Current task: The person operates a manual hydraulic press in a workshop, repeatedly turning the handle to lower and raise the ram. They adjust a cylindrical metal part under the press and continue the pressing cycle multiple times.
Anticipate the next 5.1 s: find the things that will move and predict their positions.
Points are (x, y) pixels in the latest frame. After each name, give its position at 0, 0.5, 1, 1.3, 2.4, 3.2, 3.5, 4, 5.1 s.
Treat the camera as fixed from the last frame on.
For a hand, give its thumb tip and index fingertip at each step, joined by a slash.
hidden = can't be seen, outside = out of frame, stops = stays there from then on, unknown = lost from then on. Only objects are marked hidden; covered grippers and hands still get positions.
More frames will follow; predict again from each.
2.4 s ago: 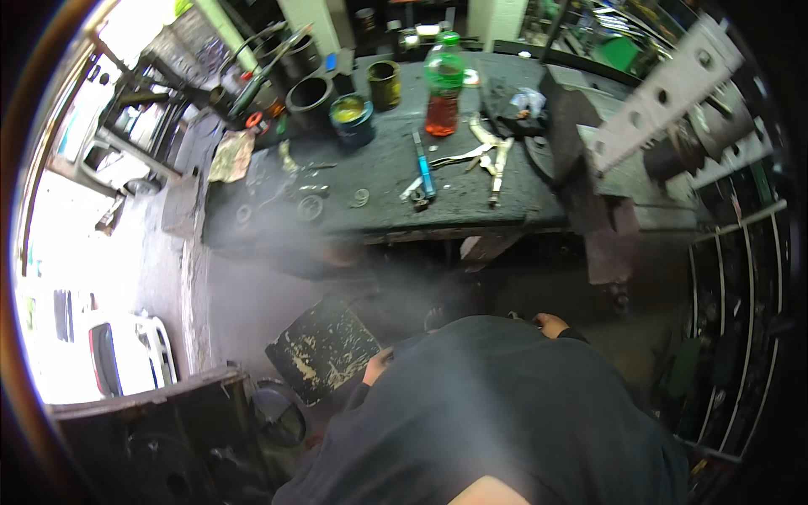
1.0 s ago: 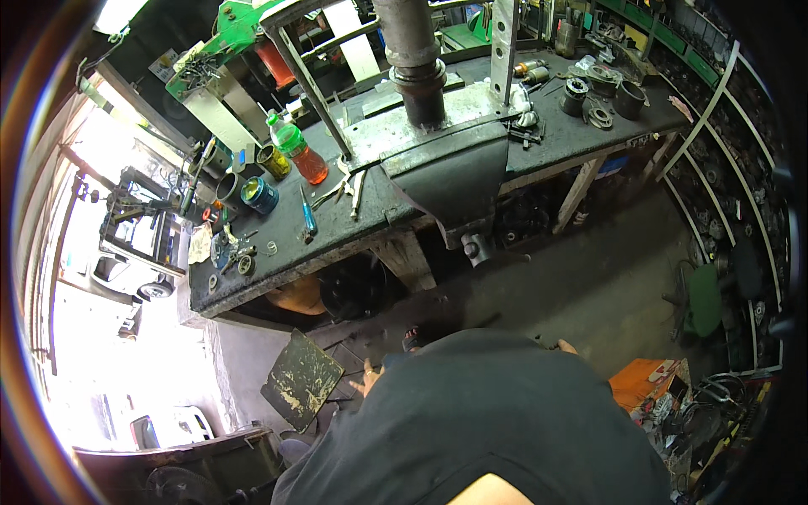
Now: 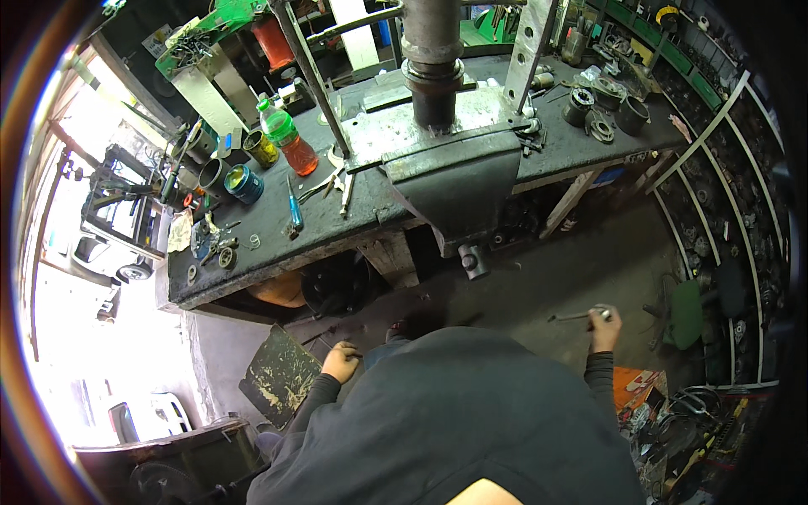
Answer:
bent steel offset wrench: (581, 316) (633, 198) (416, 184) (418, 178) (430, 171) (430, 173) (426, 164) (424, 154) (463, 170)
left hand: (353, 360)/(358, 356) (349, 226)/(365, 208) (463, 185)/(437, 163) (447, 176)/(435, 158) (455, 172)/(443, 153) (465, 163)/(471, 157) (459, 157)/(451, 146) (458, 159)/(453, 140) (487, 163)/(475, 149)
right hand: (591, 309)/(594, 309) (739, 262)/(696, 268) (346, 285)/(374, 269) (341, 276)/(370, 256) (362, 248)/(381, 243) (326, 239)/(359, 230) (338, 222)/(367, 229) (321, 211)/(361, 217) (415, 249)/(436, 242)

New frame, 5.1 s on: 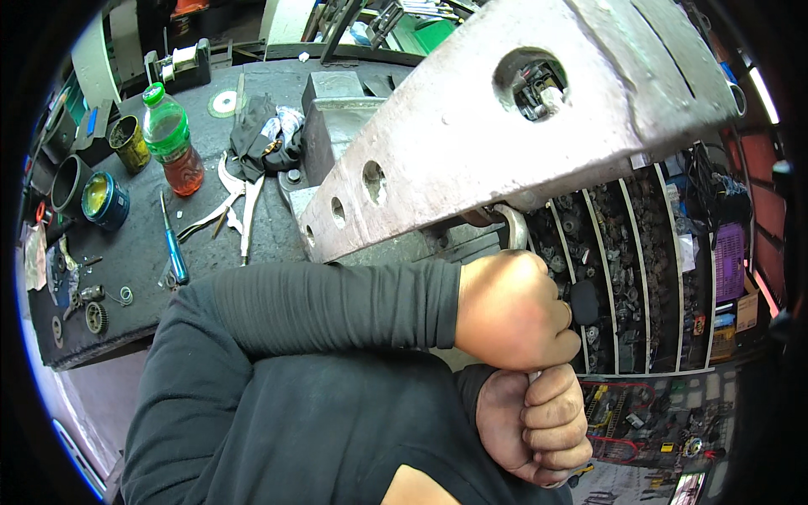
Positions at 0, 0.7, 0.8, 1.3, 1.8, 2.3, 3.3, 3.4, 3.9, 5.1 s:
bent steel offset wrench: (533, 374) (558, 367) (559, 368) (547, 364) (548, 361) (559, 364) (529, 234) (528, 234) (522, 220) (535, 224)
left hand: (535, 349)/(531, 338) (552, 344)/(551, 327) (554, 342)/(551, 326) (554, 335)/(543, 331) (552, 330)/(542, 327) (561, 329)/(549, 328) (562, 317)/(556, 316) (562, 316)/(556, 315) (562, 310)/(559, 307) (566, 315)/(563, 314)
right hand: (559, 480)/(537, 453) (603, 471)/(574, 450) (603, 468)/(575, 447) (576, 455)/(556, 432) (576, 442)/(559, 419) (594, 453)/(568, 433) (603, 420)/(586, 399) (604, 418)/(586, 397) (615, 398)/(592, 387) (605, 414)/(591, 396)

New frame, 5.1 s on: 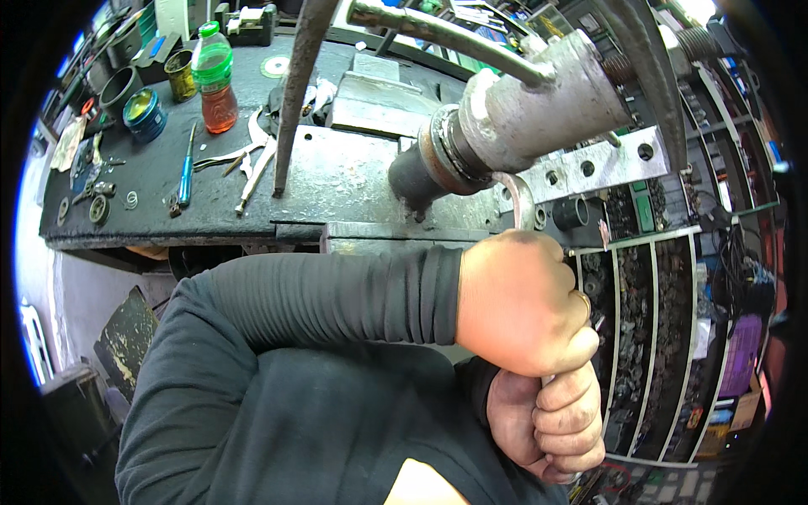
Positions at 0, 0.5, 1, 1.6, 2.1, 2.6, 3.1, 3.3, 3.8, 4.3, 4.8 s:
bent steel offset wrench: (523, 208) (509, 202) (515, 199) (518, 197) (514, 192) (517, 186) (520, 184) (526, 187) (518, 179) (512, 171) (520, 173)
left hand: (543, 335)/(536, 328) (544, 320)/(537, 313) (562, 316)/(554, 306) (559, 300)/(556, 296) (563, 292)/(558, 289) (572, 287)/(565, 284) (584, 275)/(578, 269) (587, 281)/(580, 279) (573, 274)/(569, 270) (567, 277)/(563, 271) (578, 271)/(572, 265)
right hand: (559, 479)/(549, 451) (578, 463)/(558, 440) (612, 459)/(591, 440) (602, 422)/(585, 405) (605, 404)/(587, 390) (633, 396)/(604, 392) (646, 391)/(631, 376) (634, 391)/(620, 378) (620, 366)/(608, 352) (608, 346)/(592, 335) (634, 347)/(615, 337)

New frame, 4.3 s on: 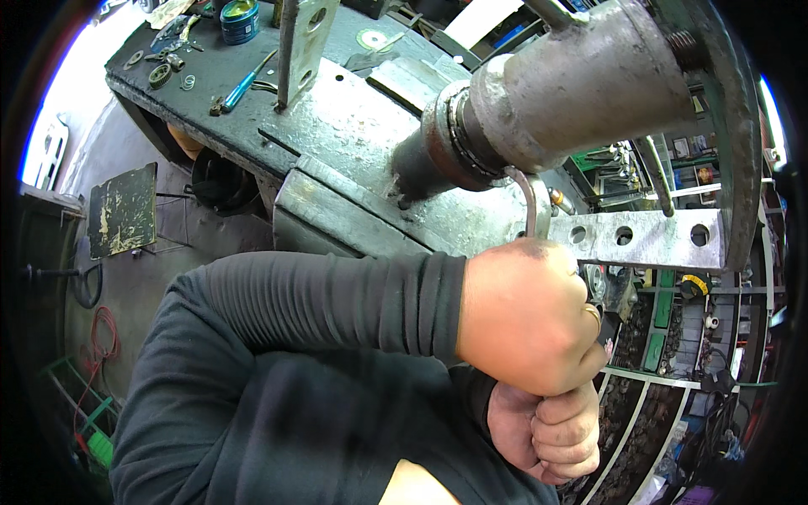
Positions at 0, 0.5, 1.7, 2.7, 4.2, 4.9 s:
bent steel offset wrench: (537, 207) (543, 206) (555, 210) (554, 217) (544, 211) (536, 196)
left hand: (547, 357)/(545, 346) (563, 356)/(559, 343) (561, 362)/(554, 349) (597, 362)/(595, 344) (556, 365)/(548, 351) (589, 347)/(587, 332)
right hand: (555, 465)/(542, 444) (585, 481)/(569, 458) (567, 460)/(556, 440) outside/(615, 486) (554, 502)/(550, 475) (608, 498)/(597, 470)

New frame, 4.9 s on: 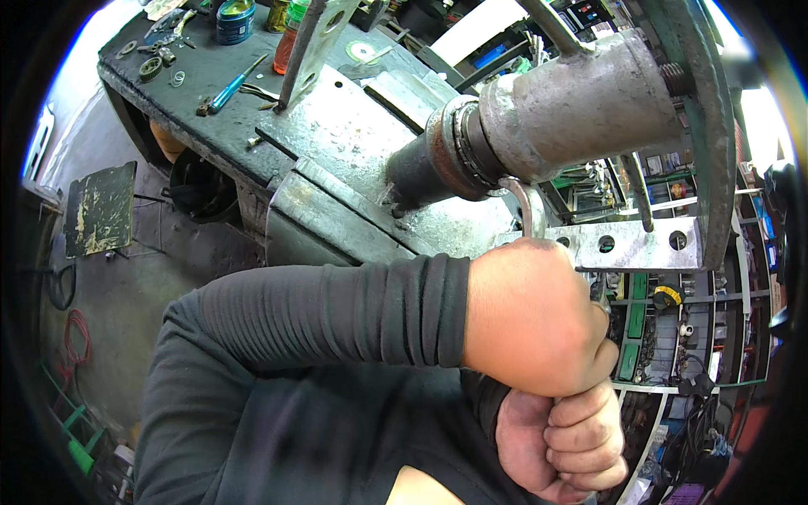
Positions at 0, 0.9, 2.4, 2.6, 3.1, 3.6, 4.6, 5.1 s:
bent steel offset wrench: (533, 212) (534, 219) (536, 217) (535, 223) (548, 230) (546, 224) (548, 244) (555, 231)
left hand: (583, 354)/(581, 339) (544, 359)/(540, 349) (567, 362)/(559, 348) (551, 363)/(543, 350) (567, 377)/(559, 359) (588, 357)/(581, 342) (549, 387)/(545, 370) (577, 387)/(571, 366)
right hand: (613, 491)/(598, 467) (548, 483)/(546, 457) (563, 486)/(561, 460) (548, 474)/(549, 448) (573, 474)/(568, 448) (608, 487)/(598, 461) (567, 470)/(554, 444) (588, 483)/(575, 456)

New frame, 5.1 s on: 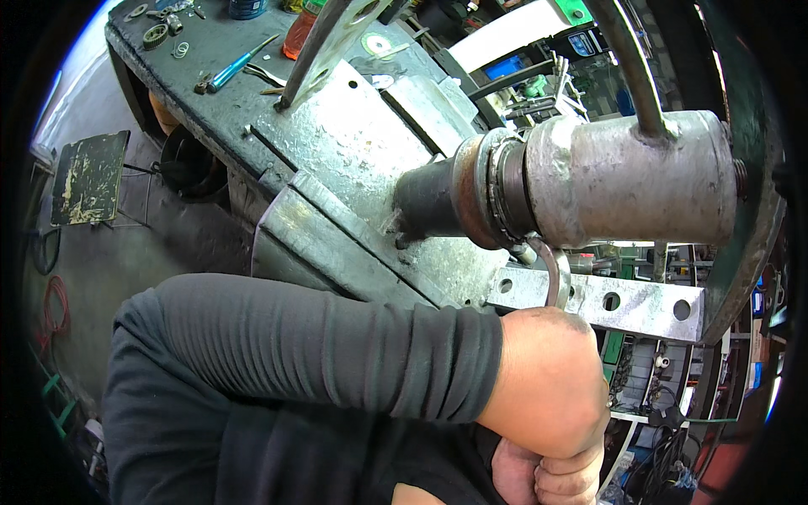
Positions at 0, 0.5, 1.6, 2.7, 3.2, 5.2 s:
bent steel offset wrench: (558, 275) (554, 257) (550, 261) (560, 270) (546, 253) (556, 260)
left hand: (558, 429)/(556, 411) (562, 408)/(561, 390) (558, 396)/(553, 384) (570, 407)/(566, 396) (562, 381)/(561, 372) (591, 380)/(587, 370)
right hand: outside/(549, 491) outside/(565, 484) (571, 498)/(559, 477) outside/(556, 492) (567, 475)/(560, 457) unknown

